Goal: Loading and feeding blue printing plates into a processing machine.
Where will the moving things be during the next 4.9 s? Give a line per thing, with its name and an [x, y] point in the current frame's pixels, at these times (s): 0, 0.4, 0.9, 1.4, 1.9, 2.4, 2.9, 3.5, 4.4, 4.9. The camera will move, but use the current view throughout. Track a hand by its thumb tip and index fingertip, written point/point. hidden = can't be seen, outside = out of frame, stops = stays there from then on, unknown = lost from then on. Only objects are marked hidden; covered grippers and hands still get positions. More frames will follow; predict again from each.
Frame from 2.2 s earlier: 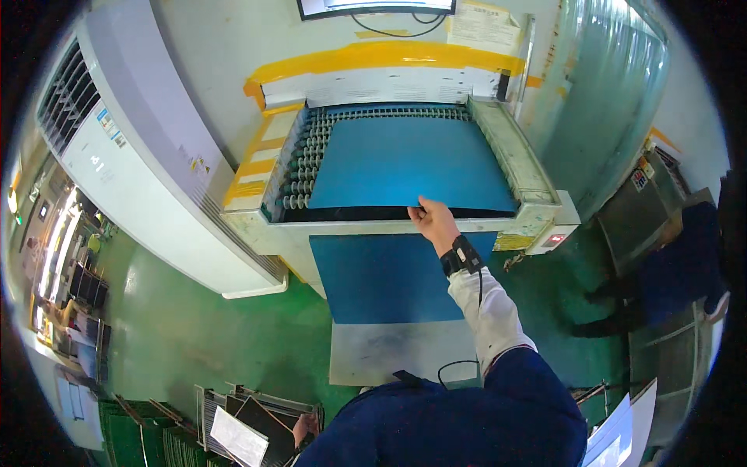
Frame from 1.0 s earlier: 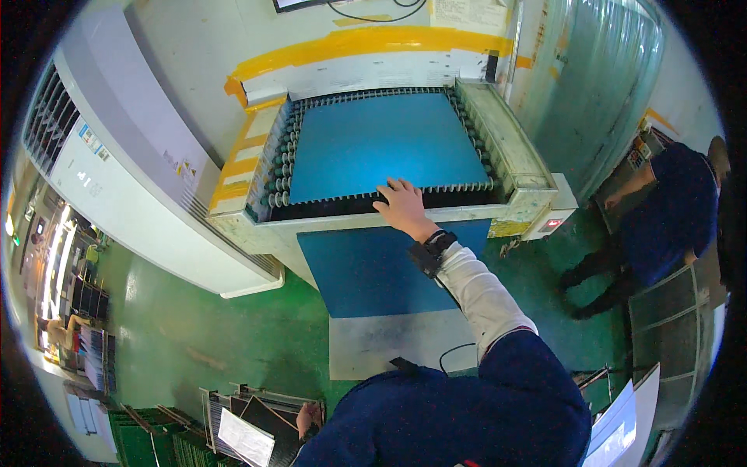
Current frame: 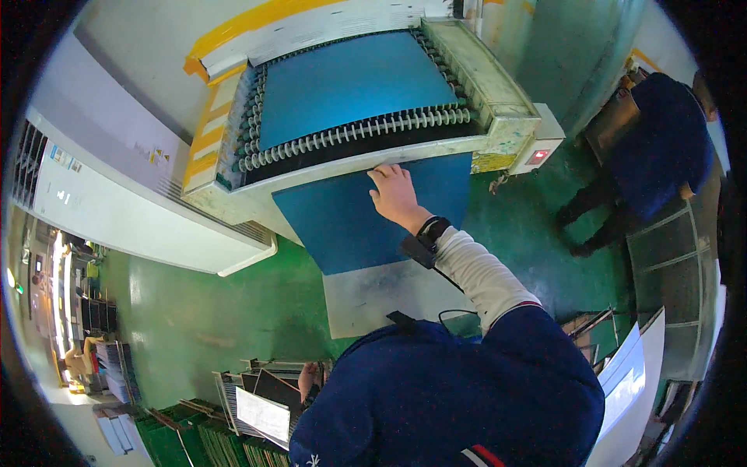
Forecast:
stack of blue printing plates: [368, 219] [368, 219] [368, 219] [379, 217] [388, 211] [382, 209] [379, 215] [382, 221] [376, 231] [380, 248]
left hand: [304, 364]/[312, 362] [307, 372]/[316, 371] [299, 365]/[309, 363] [305, 371]/[310, 367] [262, 324]/[269, 324] [277, 198]/[283, 204] [272, 209]/[279, 210] [277, 211]/[283, 219] [278, 220]/[282, 223] [279, 237]/[279, 237]
right hand: [376, 190]/[374, 172] [464, 169]/[473, 158] [463, 172]/[468, 164] [469, 169]/[472, 165] [468, 174]/[471, 171] [459, 179]/[465, 173] [463, 193]/[481, 169] [466, 203]/[485, 185] [453, 210]/[465, 192] [380, 222]/[397, 220]

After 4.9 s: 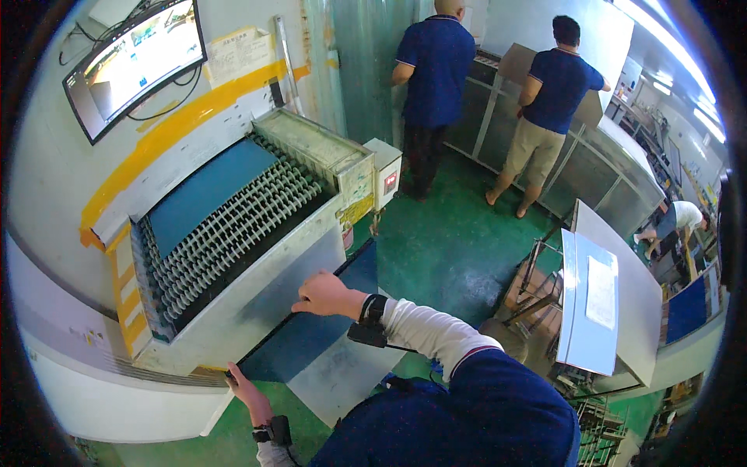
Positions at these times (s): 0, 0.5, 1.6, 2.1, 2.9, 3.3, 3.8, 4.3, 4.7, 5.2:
blue printing plate: hidden hidden [273, 337] [276, 334] [207, 235] [234, 251] [223, 246] [227, 234] [243, 223] [251, 214]
stack of blue printing plates: [314, 329] [306, 328] [312, 330] [318, 331] [325, 326] [320, 332] [320, 332] [317, 333] [312, 328] [302, 340]
left hand: [230, 364]/[230, 366] [241, 375]/[239, 372] [246, 376]/[242, 373] [247, 380]/[249, 378] [247, 381]/[249, 379] [247, 381]/[248, 379] [245, 380]/[247, 378] [242, 379]/[244, 376] [236, 374]/[237, 370] [229, 370]/[232, 371]
right hand: [298, 306]/[310, 298] [300, 320]/[314, 312] [305, 309]/[310, 300] [300, 309]/[305, 300] [289, 235]/[288, 231] [286, 263]/[288, 268] [271, 273]/[270, 273] [266, 269]/[268, 272] [261, 264]/[265, 271] [289, 327]/[304, 312]

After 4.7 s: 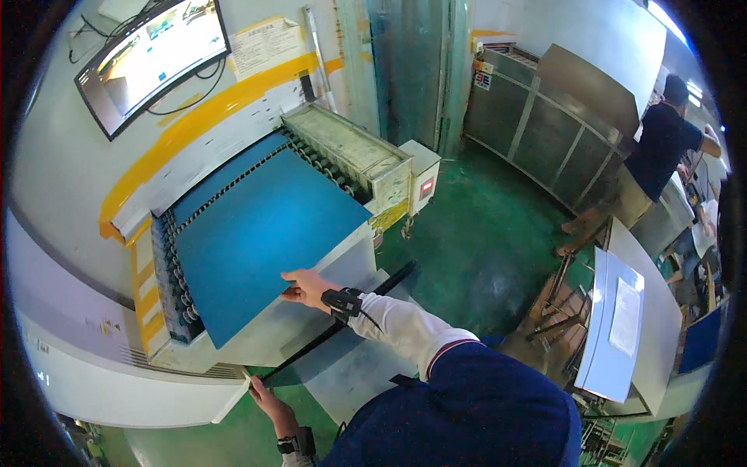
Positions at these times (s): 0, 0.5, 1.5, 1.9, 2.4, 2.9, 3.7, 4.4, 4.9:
blue printing plate: [263, 236] [280, 235] stops
stack of blue printing plates: [333, 333] [325, 344] [331, 345] [324, 343] [325, 347] [326, 350] [326, 347] [334, 344] [331, 342]
left hand: [253, 380]/[254, 375] [246, 376]/[249, 376] [255, 384]/[240, 374] [257, 385]/[241, 370] [264, 391]/[246, 378] [266, 391]/[247, 379] [266, 390]/[249, 379] [256, 385]/[251, 380] [252, 383]/[251, 379]
right hand: [283, 271]/[287, 277] [309, 339]/[325, 323] [306, 337]/[317, 323] [306, 335]/[321, 321] [311, 339]/[318, 324] [312, 339]/[318, 325] [310, 337]/[318, 323] stops

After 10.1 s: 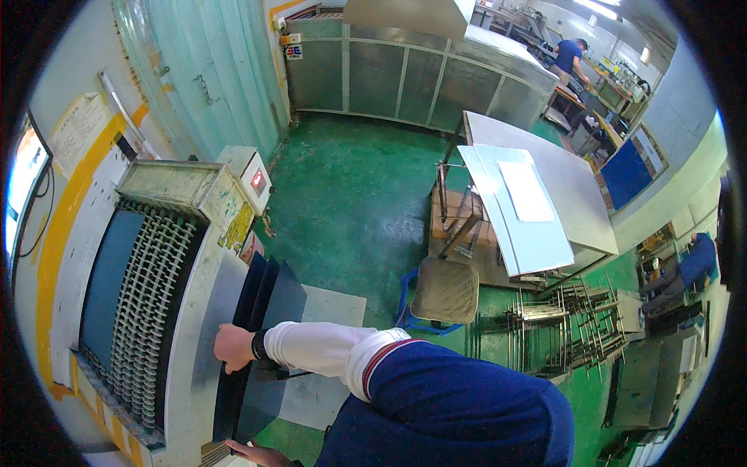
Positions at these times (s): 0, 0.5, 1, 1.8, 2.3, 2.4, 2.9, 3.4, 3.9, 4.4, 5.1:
blue printing plate: [235, 344] [234, 345] [237, 355] [102, 340] [148, 328] [153, 322] [151, 323] [146, 320] [145, 319] [137, 303] [137, 303]
stack of blue printing plates: [263, 372] [262, 371] [265, 373] [266, 371] [269, 373] [269, 372] [265, 372] [264, 372] [262, 371] [259, 371] [251, 361]
left hand: [241, 441]/[221, 440] [244, 441]/[222, 440] [237, 446]/[231, 443] [248, 445]/[245, 442] [248, 444]/[245, 442] [248, 443]/[245, 441] [244, 441]/[241, 440] [242, 441]/[240, 439] [241, 440]/[239, 438] [236, 442]/[236, 440] [231, 443]/[229, 440]
right hand: [232, 371]/[230, 356] [234, 373]/[230, 358] [236, 363]/[233, 357] [134, 267]/[135, 270] [186, 317]/[189, 315] [194, 322]/[198, 320] [196, 329]/[199, 331] [189, 327]/[192, 330] [189, 327]/[192, 330] [191, 350]/[202, 352] [237, 380]/[240, 362]

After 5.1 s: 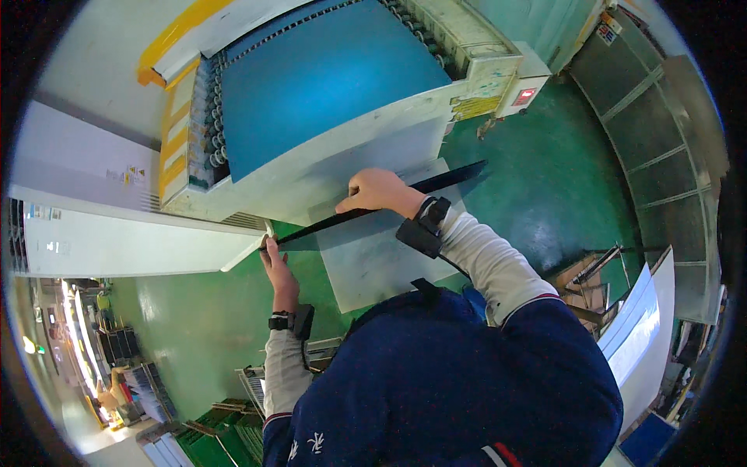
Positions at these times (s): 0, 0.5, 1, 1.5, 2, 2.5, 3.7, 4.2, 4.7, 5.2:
blue printing plate: hidden [370, 199] [372, 196] [374, 190] [377, 187] [375, 195] [376, 194] [361, 209] [353, 205] [351, 199]
stack of blue printing plates: [368, 208] [372, 210] [377, 206] [373, 213] [375, 212] [371, 220] [370, 227] [375, 223] [357, 224] [356, 217]
left hand: [267, 242]/[267, 236] [268, 244]/[267, 239] [267, 243]/[266, 239] [267, 248]/[265, 244] [267, 248]/[264, 247] [266, 255]/[265, 250] [285, 252]/[284, 243] [283, 250]/[283, 245] [283, 240]/[279, 236] [282, 237]/[278, 235]
right hand: [342, 211]/[359, 199] [338, 207]/[352, 193] [336, 212]/[354, 198] [335, 206]/[351, 194] [340, 204]/[350, 195] [341, 213]/[350, 203] [358, 202]/[372, 193] [363, 200]/[381, 193] [360, 192]/[377, 182] [356, 189]/[376, 181]

